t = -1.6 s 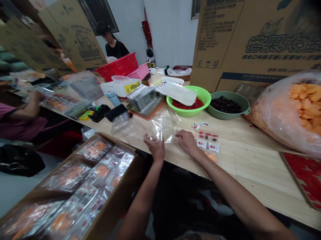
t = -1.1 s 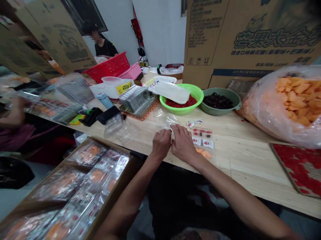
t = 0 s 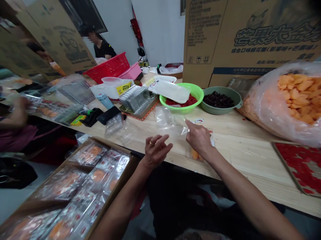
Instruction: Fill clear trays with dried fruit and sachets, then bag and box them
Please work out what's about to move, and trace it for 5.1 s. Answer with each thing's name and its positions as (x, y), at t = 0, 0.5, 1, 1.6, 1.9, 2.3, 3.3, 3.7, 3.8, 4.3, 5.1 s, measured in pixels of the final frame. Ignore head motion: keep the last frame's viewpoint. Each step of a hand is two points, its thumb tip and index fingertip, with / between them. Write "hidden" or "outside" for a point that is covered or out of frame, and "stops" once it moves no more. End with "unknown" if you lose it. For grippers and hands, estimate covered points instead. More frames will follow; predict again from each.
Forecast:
clear plastic bag: (172, 124) (168, 115) (172, 104) (170, 110) (172, 121) (163, 117) (166, 110) (195, 123) (198, 127) (193, 129) (200, 138)
clear tray filled with dried fruit and sachets: (202, 145) (202, 145) (202, 145) (202, 145) (202, 145) (202, 145) (217, 151) (220, 186) (220, 180) (220, 167) (205, 153)
left hand: (165, 144)/(174, 146) (165, 138)/(170, 128) (161, 123)/(149, 125) (163, 129)/(151, 126) (166, 139)/(172, 142) (159, 134)/(162, 121) (171, 130)/(179, 124) (187, 141)/(198, 133) (191, 144)/(202, 136) (189, 150)/(206, 143) (199, 178)/(204, 158)
right hand: (191, 131)/(185, 122) (193, 130)/(184, 116) (173, 130)/(168, 115) (187, 128)/(179, 127) (184, 129)/(177, 128) (196, 130)/(192, 120) (223, 146)/(218, 139) (222, 167)/(209, 159) (222, 164)/(209, 155) (224, 156)/(212, 142) (211, 149)/(210, 143)

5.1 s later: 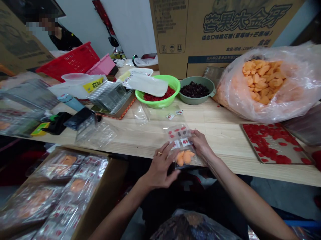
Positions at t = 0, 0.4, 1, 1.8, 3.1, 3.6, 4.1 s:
clear plastic bag: (177, 131) (175, 138) (172, 132) (175, 141) hidden outside hidden
clear tray filled with dried fruit and sachets: (182, 145) (175, 145) (170, 134) (166, 147) hidden outside hidden
left hand: (177, 169)/(180, 150) (183, 168)/(183, 154) (172, 150)/(173, 150) (166, 157)/(165, 150) unknown
right hand: (188, 140)/(187, 134) (182, 139)/(179, 133) (181, 161)/(172, 161) (193, 146)/(194, 138) unknown

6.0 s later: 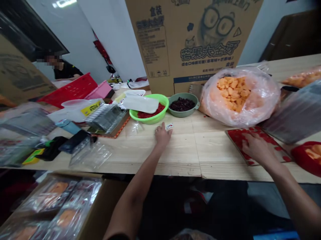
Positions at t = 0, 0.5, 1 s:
left hand: (170, 131)/(164, 125) (162, 129)/(166, 130) (156, 131)/(159, 130)
right hand: (244, 141)/(241, 137) (209, 132)/(203, 126) (204, 123)/(203, 122)

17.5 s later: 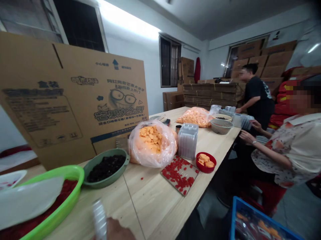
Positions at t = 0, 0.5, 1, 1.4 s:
stack of empty clear trays: hidden outside (125, 225) (131, 220)

